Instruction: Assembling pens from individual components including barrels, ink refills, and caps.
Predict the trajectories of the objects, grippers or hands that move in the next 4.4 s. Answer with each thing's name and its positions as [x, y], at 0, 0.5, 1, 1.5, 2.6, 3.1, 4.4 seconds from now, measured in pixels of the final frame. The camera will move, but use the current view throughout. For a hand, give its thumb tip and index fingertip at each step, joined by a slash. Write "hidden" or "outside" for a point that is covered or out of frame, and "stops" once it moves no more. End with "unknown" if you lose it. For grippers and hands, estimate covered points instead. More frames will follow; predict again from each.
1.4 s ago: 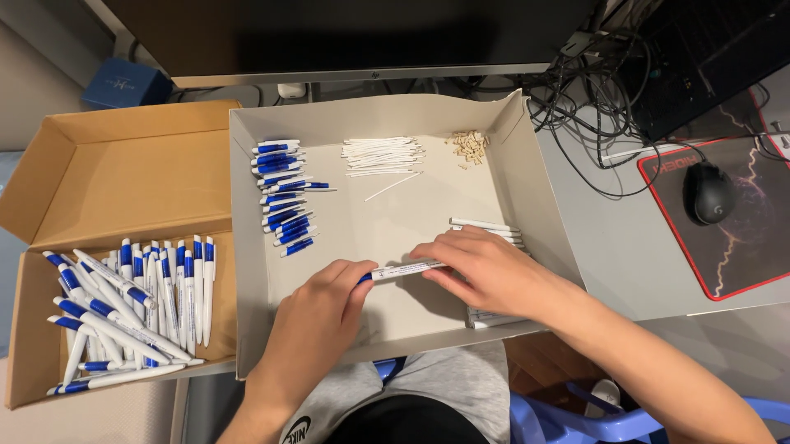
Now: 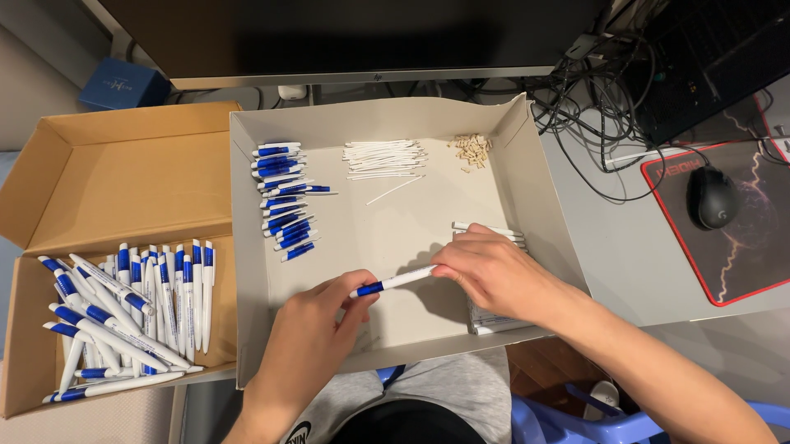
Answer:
left hand: [369, 301]/[374, 291] [371, 301]/[378, 310] [373, 308]/[377, 322] [378, 297]/[373, 265] [368, 293]/[378, 279] [368, 294]/[379, 281] [369, 294]/[382, 285]
right hand: [434, 274]/[437, 273] [434, 277]/[437, 276] [435, 277]/[443, 277] [437, 269]/[432, 266] [432, 283]/[426, 257] [432, 275]/[434, 267] [432, 280]/[431, 269]

